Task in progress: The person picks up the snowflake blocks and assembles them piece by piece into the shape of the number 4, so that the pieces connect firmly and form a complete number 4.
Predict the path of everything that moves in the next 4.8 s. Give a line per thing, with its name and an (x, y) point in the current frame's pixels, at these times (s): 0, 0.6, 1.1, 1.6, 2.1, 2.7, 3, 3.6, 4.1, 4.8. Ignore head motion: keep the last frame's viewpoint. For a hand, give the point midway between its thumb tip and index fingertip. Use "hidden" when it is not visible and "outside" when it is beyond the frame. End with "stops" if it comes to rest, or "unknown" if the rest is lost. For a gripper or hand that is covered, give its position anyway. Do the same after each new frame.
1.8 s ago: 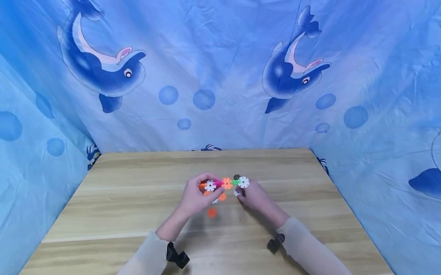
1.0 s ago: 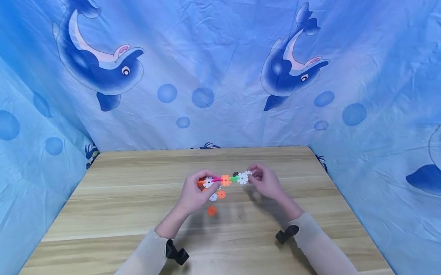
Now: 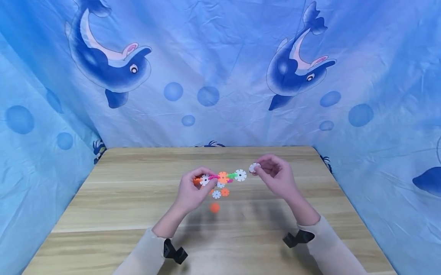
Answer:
multicolored snowflake block assembly: (223, 177) (224, 173) (227, 174) (228, 174) (226, 175) (229, 174) (237, 169) (239, 165) (233, 155) (234, 152)
white snowflake block: (254, 168) (254, 168) (254, 169) (255, 169) (254, 173) (255, 168) (261, 157) (262, 152) (253, 138) (255, 135)
left hand: (213, 180) (216, 175) (217, 176) (220, 177) (218, 177) (221, 177) (221, 177) (218, 179) (213, 173) (212, 169)
right hand: (252, 167) (252, 168) (251, 171) (254, 171) (253, 175) (253, 172) (258, 157) (259, 150) (256, 152) (220, 196)

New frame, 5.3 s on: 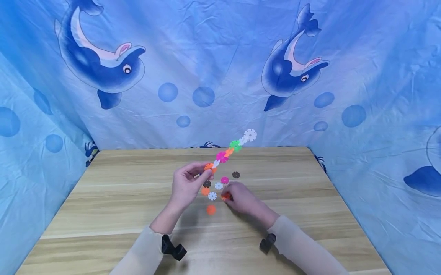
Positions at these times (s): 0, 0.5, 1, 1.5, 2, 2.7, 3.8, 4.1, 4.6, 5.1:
multicolored snowflake block assembly: (229, 152) (229, 151) (234, 153) (240, 156) (241, 160) (240, 162) (242, 163) stops
white snowflake block: (250, 135) (251, 134) (257, 139) (264, 143) (265, 146) (264, 148) (268, 152) (268, 153) (271, 150) (273, 154)
orange snowflake block: (226, 197) (230, 188) (233, 171) (231, 172) (228, 174) (226, 176) (228, 176) stops
left hand: (206, 170) (207, 168) (210, 169) (216, 172) (217, 175) stops
right hand: (219, 201) (224, 191) (229, 174) (229, 174) (228, 177) (226, 179) (228, 180) (227, 181) (229, 179) (230, 179)

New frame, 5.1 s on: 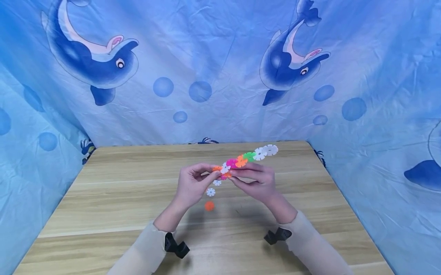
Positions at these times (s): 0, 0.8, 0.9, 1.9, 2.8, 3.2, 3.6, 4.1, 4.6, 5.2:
multicolored snowflake block assembly: (240, 161) (235, 158) (235, 158) (239, 158) (238, 159) (237, 157) (235, 154) stops
white snowflake block: (271, 150) (265, 144) (265, 144) (270, 145) (268, 146) (266, 143) (264, 140) stops
orange snowflake block: (227, 174) (224, 170) (224, 170) (227, 171) (225, 171) (225, 171) stops
left hand: (216, 172) (210, 170) (210, 171) (213, 171) (211, 171) (211, 171) (210, 168) stops
right hand: (227, 176) (236, 165) (236, 165) (233, 173) (229, 179) (231, 173) (237, 169) (233, 164) (233, 164) (231, 167)

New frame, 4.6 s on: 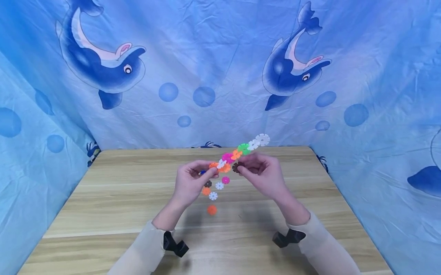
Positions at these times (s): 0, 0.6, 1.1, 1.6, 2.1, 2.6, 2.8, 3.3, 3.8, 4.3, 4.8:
pink snowflake block: (225, 180) (225, 180) (225, 180) (225, 180) (225, 180) (225, 180) (225, 180) (225, 180) (226, 183) (232, 188) (244, 164)
right hand: (235, 167) (233, 170) (233, 172) (234, 173) (234, 170) (234, 163) (232, 167) (218, 177) (218, 186) (225, 191) (238, 166)

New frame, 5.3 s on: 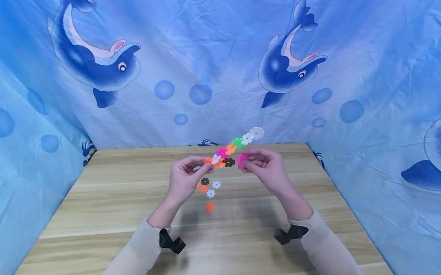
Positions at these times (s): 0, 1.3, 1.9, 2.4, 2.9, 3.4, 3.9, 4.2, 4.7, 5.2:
multicolored snowflake block assembly: (231, 149) (235, 159) (231, 153) (228, 151) (228, 151) (228, 152) (229, 152) (226, 151) stops
white snowflake block: (257, 133) (262, 149) (259, 140) (254, 137) (254, 137) (254, 138) (256, 138) (253, 137) (249, 135) (247, 136)
pink snowflake block: (242, 161) (241, 170) (238, 163) (233, 162) (233, 162) (232, 162) (235, 163) (232, 163) (228, 162) (228, 163)
orange snowflake block: (209, 207) (209, 207) (209, 207) (209, 207) (209, 207) (209, 207) (210, 208) (214, 204) (226, 182) (236, 168)
right hand: (239, 158) (236, 165) (227, 177) (212, 194) (207, 205) (204, 212) (205, 212) (210, 206) (224, 184) (234, 169)

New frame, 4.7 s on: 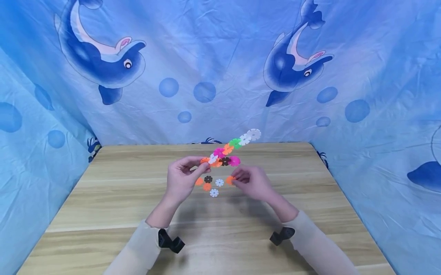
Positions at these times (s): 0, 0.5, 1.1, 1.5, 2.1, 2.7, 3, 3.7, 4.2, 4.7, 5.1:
white snowflake block: (254, 134) (252, 135) (254, 137) (254, 137) (255, 139) (257, 144) (256, 144) (257, 141) (251, 133) (248, 131) (248, 129)
orange snowflake block: (231, 180) (241, 167) (245, 163) (246, 163) (245, 164) (244, 165) (245, 165) (245, 164) (242, 159) (240, 156) (239, 156)
right hand: (228, 182) (238, 168) (243, 162) (243, 163) (242, 165) (242, 167) (243, 167) (242, 166) (235, 170) (226, 177) (218, 183)

